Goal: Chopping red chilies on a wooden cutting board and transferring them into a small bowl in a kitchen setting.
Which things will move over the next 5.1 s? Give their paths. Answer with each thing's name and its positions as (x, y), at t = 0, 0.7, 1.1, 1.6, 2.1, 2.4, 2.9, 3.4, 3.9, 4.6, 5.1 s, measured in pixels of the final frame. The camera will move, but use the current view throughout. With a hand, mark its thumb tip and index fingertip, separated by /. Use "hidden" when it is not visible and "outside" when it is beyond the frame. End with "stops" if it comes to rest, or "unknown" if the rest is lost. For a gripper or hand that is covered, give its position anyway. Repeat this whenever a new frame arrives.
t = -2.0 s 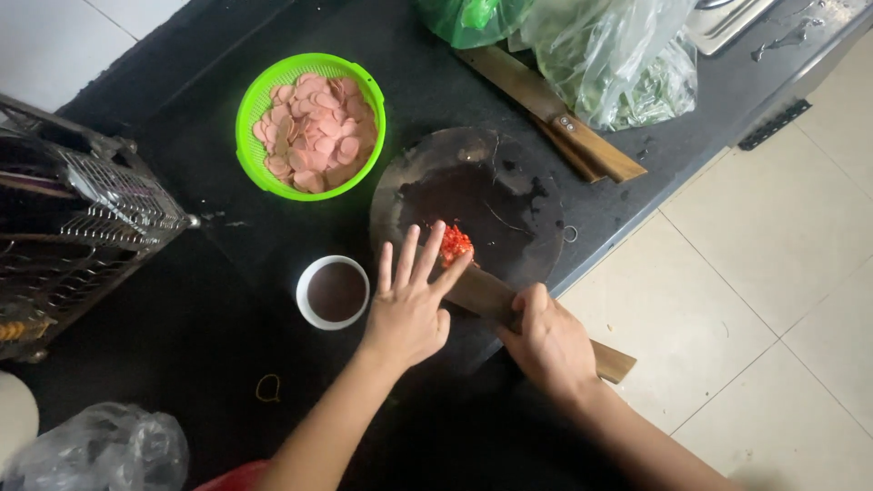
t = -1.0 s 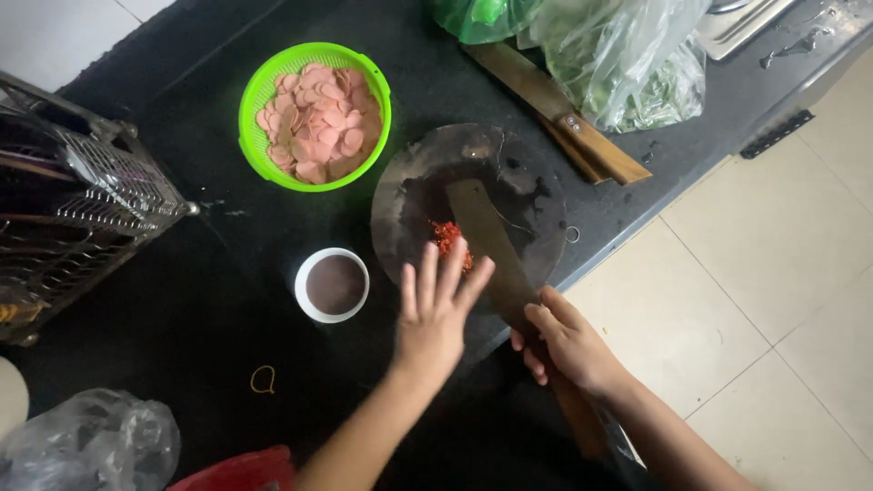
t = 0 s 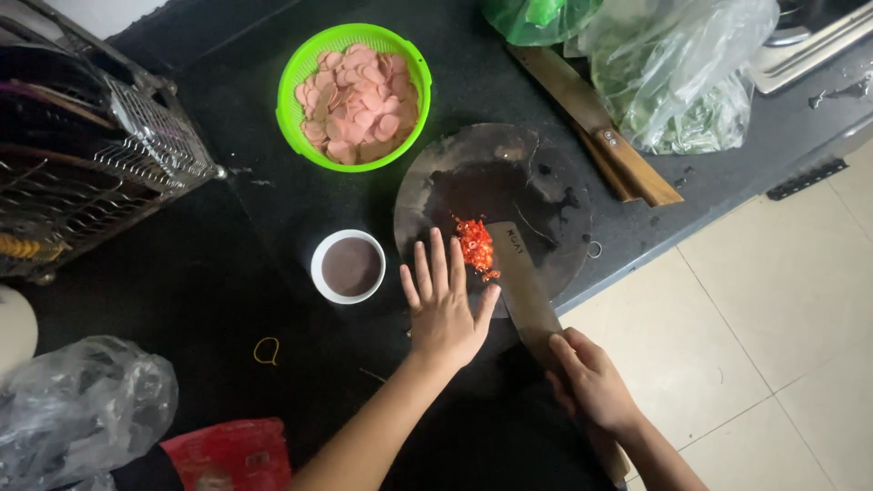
cleaver with wooden handle: (550, 346) (547, 342) (486, 347) (443, 339) (446, 336) (447, 338) (457, 348) (545, 334) (569, 302) (563, 272) (564, 288)
chopped red chilies: (476, 247) (481, 241) (385, 262) (333, 266) (337, 262) (339, 257) (340, 261) stops
left hand: (495, 286)/(454, 240) (476, 292)/(429, 241) (364, 316)/(339, 272) (331, 298)/(321, 274) (324, 305)/(308, 264) (375, 312)/(383, 269) (348, 293)/(357, 249) (347, 314)/(342, 252) (453, 336)/(431, 266) (457, 333)/(437, 266) (455, 322)/(434, 259)
right hand: (553, 337)/(560, 363) (548, 334)/(560, 360) (487, 331)/(501, 352) (434, 325)/(455, 345) (437, 323)/(454, 342) (435, 322)/(451, 343) (450, 338)/(466, 360) (552, 335)/(566, 361) (574, 296)/(576, 317) (560, 270)/(569, 290) (563, 287)/(572, 310)

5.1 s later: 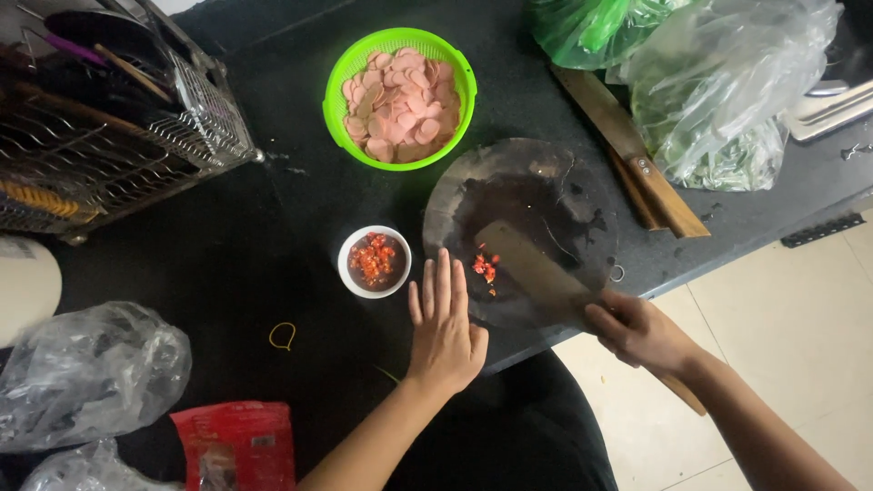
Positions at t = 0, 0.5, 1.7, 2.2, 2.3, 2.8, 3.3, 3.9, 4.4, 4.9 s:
cleaver with wooden handle: (584, 307) (596, 338) (489, 350) (451, 349) (454, 348) (491, 327) (494, 342) (476, 358) (460, 350) (459, 346)
left hand: (473, 328)/(459, 263) (498, 307)/(464, 258) (412, 302)/(375, 249) (363, 297)/(382, 257) (357, 294)/(376, 254) (341, 312)/(334, 247) (377, 296)/(401, 257) (348, 313)/(361, 259) (318, 317)/(358, 272) (337, 330)/(359, 272)
right hand: (583, 306)/(590, 329) (598, 333)/(601, 357) (484, 337)/(499, 363) (448, 333)/(466, 355) (455, 340)/(469, 362) (501, 360)/(493, 321) (494, 368)/(486, 321) (493, 384)/(478, 346) (467, 364)/(453, 338) (474, 364)/(458, 333)

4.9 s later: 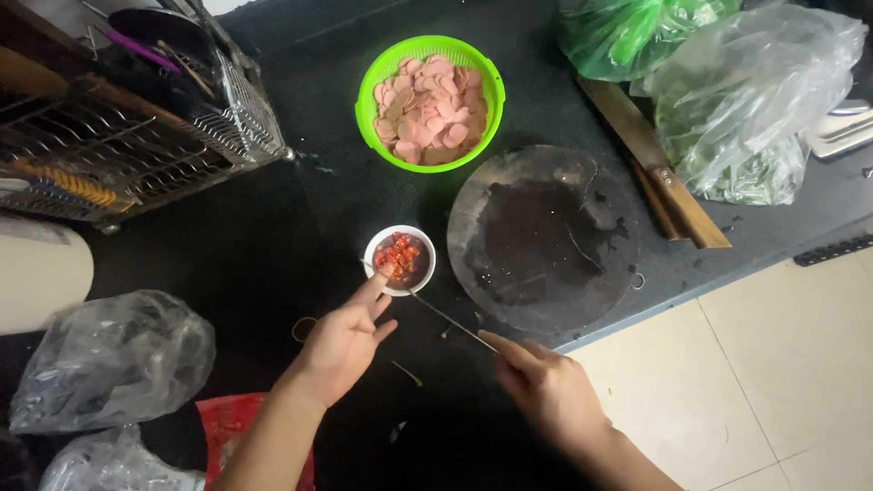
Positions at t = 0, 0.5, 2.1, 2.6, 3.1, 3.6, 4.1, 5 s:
cleaver with wooden handle: (488, 346) (503, 331) (576, 258) stops
left hand: (369, 325)/(389, 270) (351, 312)/(386, 261) (556, 324)/(573, 278) (785, 322)/(821, 285) outside outside outside outside
right hand: (501, 365)/(486, 333) (510, 356)/(499, 316) (809, 335)/(816, 320) unknown

